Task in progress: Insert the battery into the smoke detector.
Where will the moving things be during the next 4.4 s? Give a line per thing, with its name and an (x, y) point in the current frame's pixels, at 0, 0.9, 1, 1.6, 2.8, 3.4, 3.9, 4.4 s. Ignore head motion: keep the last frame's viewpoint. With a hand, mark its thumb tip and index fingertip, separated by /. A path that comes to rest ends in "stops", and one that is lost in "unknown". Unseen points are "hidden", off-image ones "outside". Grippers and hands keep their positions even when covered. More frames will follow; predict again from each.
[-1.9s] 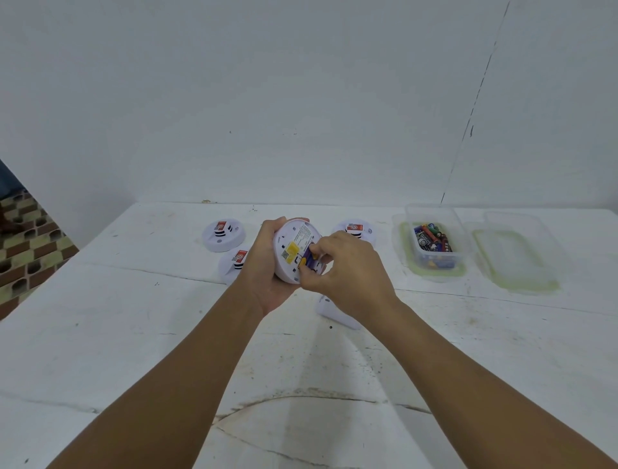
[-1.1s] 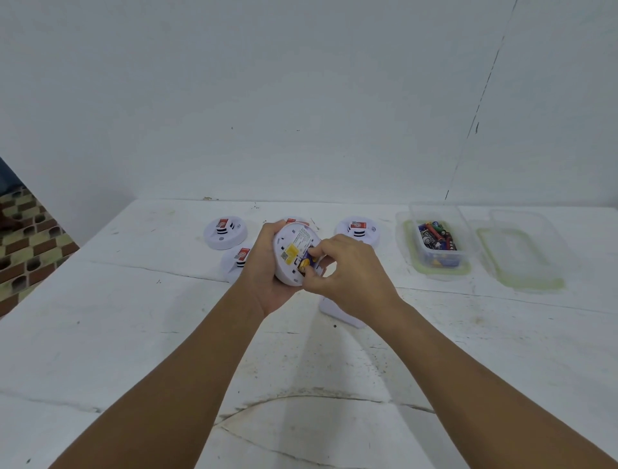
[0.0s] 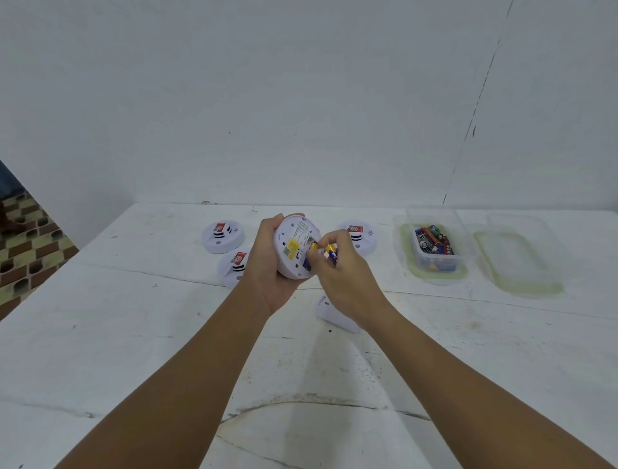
round white smoke detector: (296, 248) (298, 251) (296, 249) (297, 257) (434, 240) (448, 236) (425, 234) (393, 237)
blue and yellow battery: (330, 252) (332, 256) (333, 256) (324, 262) (543, 222) (545, 234) hidden hidden
blue and yellow battery: (311, 252) (313, 253) (311, 252) (316, 258) (493, 233) (499, 262) stops
left hand: (284, 218)/(309, 220) (284, 223)/(308, 223) (281, 221)/(304, 221) (291, 228)/(309, 232) (423, 206)/(446, 218) (439, 204)/(460, 213) (415, 202)/(436, 210) (382, 207)/(402, 215)
right hand: (315, 247)/(320, 250) (307, 258)/(318, 251) (307, 259)/(316, 251) (308, 265)/(319, 253) (506, 221)/(506, 231) (532, 241)/(534, 249) (528, 235)/(518, 226) (458, 229)/(446, 231)

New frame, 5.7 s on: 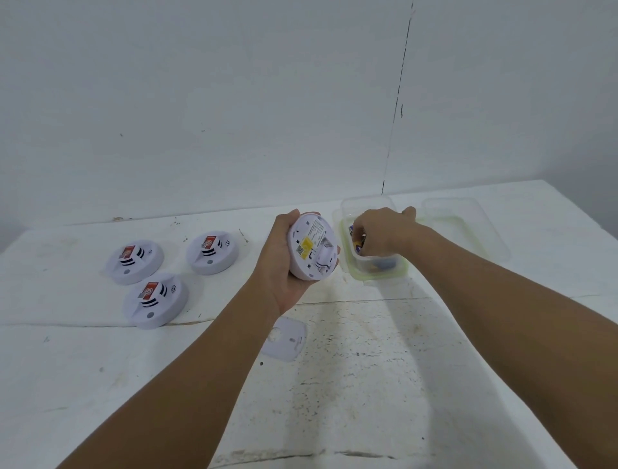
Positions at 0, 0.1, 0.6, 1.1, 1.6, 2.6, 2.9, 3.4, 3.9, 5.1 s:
round white smoke detector: (313, 247) (313, 246) (297, 254) (271, 272) (241, 287) (226, 286) (227, 286) (232, 285) (233, 280) (294, 252)
blue and yellow battery: hidden (359, 239) (353, 201) (291, 265) (261, 292) (247, 286) (245, 288) (250, 289) (253, 289) (304, 261)
left hand: (297, 215)/(320, 222) (296, 215)/(320, 222) (280, 222)/(303, 227) (252, 241)/(281, 241) (220, 256)/(250, 254) (203, 254)/(233, 252) (204, 254)/(236, 252) (208, 254)/(238, 251) (212, 248)/(240, 248) (279, 217)/(300, 224)
right hand: (364, 242)/(358, 243) (365, 242)/(356, 238) (357, 202)/(356, 189) (289, 259)/(294, 248) (258, 294)/(264, 276) (242, 295)/(253, 265) (238, 293)/(251, 265) (244, 289)/(258, 266) (259, 281)/(264, 281) (359, 229)/(350, 222)

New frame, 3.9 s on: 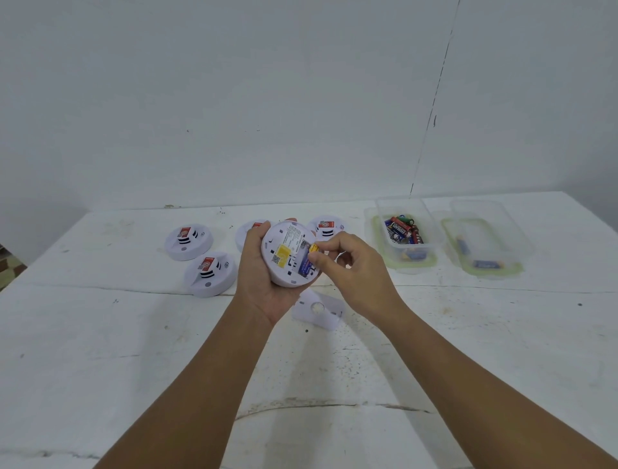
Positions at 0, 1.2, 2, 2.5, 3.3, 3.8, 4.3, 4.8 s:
round white smoke detector: (291, 253) (342, 234) (366, 228) (358, 230) (342, 230) (329, 248) (307, 266) (285, 267)
blue and yellow battery: (309, 260) (350, 242) (374, 236) (367, 238) (351, 239) (340, 256) (321, 277) (318, 279)
blue and yellow battery: hidden hidden hidden hidden (383, 194) (353, 217) (328, 259) (302, 273)
left hand: (275, 224)/(298, 226) (332, 203)/(349, 210) (357, 199)/(371, 205) (350, 200)/(362, 206) (331, 202)/(350, 207) (314, 219)/(339, 221) (289, 236)/(312, 236) (269, 239)/(291, 240)
right hand: (315, 253)/(319, 254) (399, 218)/(390, 212) (399, 219)/(387, 220) (398, 227)/(394, 227) (385, 191)/(386, 192) (359, 206)/(351, 214) (318, 265)/(331, 253) (304, 283)/(301, 266)

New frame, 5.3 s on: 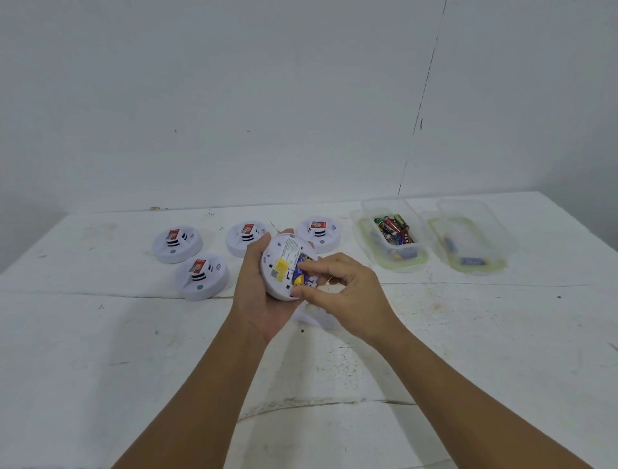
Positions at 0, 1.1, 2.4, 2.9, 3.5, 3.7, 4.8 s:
round white smoke detector: (289, 266) (286, 263) (281, 267) (257, 274) (250, 281) (258, 284) (272, 284)
white mounting plate: (317, 314) (317, 314) (317, 314) (304, 306) (311, 283) (293, 283) (276, 283)
blue and yellow battery: (311, 279) (310, 276) hidden (271, 283) (264, 289) (273, 301) hidden
blue and yellow battery: (300, 272) (302, 267) (292, 268) (265, 279) (258, 285) (268, 297) hidden
left hand: (272, 236)/(296, 236) (269, 236)/(294, 232) (268, 240)/(291, 241) (240, 247)/(263, 245) (231, 255)/(254, 250) (241, 256)/(265, 253) (255, 253)/(284, 255)
right hand: (295, 291)/(300, 265) (299, 284)/(302, 264) (289, 277)/(290, 265) (299, 328)/(316, 301) (308, 303)/(320, 272) (291, 308)/(293, 265) (275, 301)/(271, 265)

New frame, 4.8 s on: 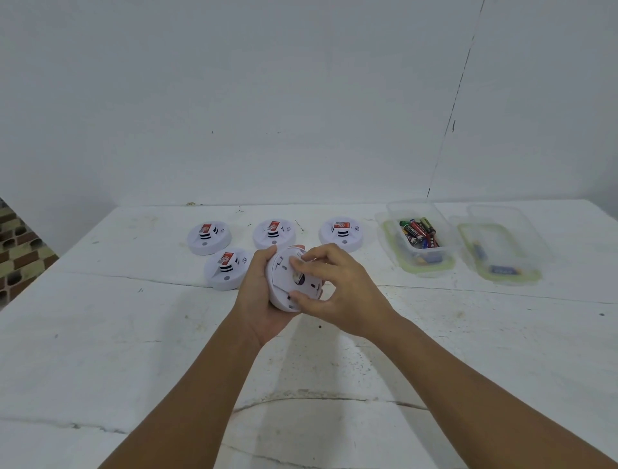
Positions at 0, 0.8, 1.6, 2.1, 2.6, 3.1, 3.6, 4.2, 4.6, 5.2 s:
round white smoke detector: (293, 278) (291, 279) (291, 278) (290, 277) (289, 276) (287, 272) (285, 269) (289, 274) (288, 273) (306, 270)
left hand: (278, 248)/(306, 252) (279, 247)/(305, 254) (281, 245)/(303, 249) (283, 245)/(305, 251) (282, 243)/(304, 250) (280, 239)/(305, 245) (275, 235)/(303, 239) (281, 239)/(305, 248) (279, 239)/(303, 248) (287, 244)/(288, 237)
right hand: (294, 294)/(293, 260) (287, 289)/(293, 261) (285, 287)/(293, 251) (281, 287)/(290, 249) (280, 282)/(292, 249) (280, 284)/(290, 243) (282, 287)/(291, 245) (279, 279)/(297, 248) (282, 276)/(297, 247) (324, 260)/(321, 250)

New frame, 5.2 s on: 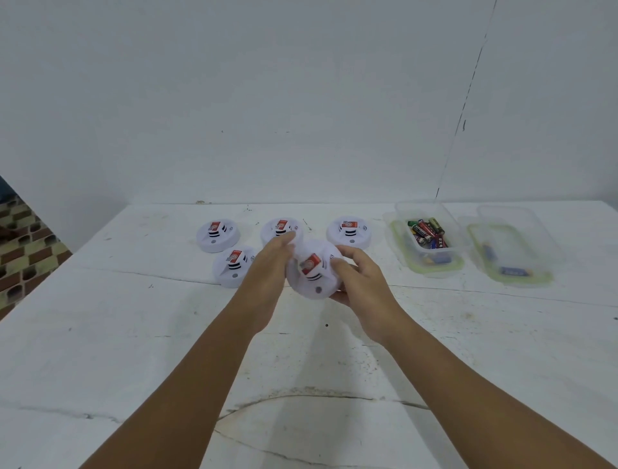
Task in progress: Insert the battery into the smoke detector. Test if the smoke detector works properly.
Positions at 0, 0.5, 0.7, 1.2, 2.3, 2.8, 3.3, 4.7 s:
round white smoke detector: (314, 269) (320, 274) (322, 285) (318, 291) stops
left hand: (295, 242)/(296, 235) (298, 266)/(301, 257) (300, 275)/(305, 266) (295, 284)/(301, 271) stops
right hand: (332, 259)/(329, 249) (335, 283)/(327, 259) (340, 295)/(329, 266) (318, 312)/(338, 263) stops

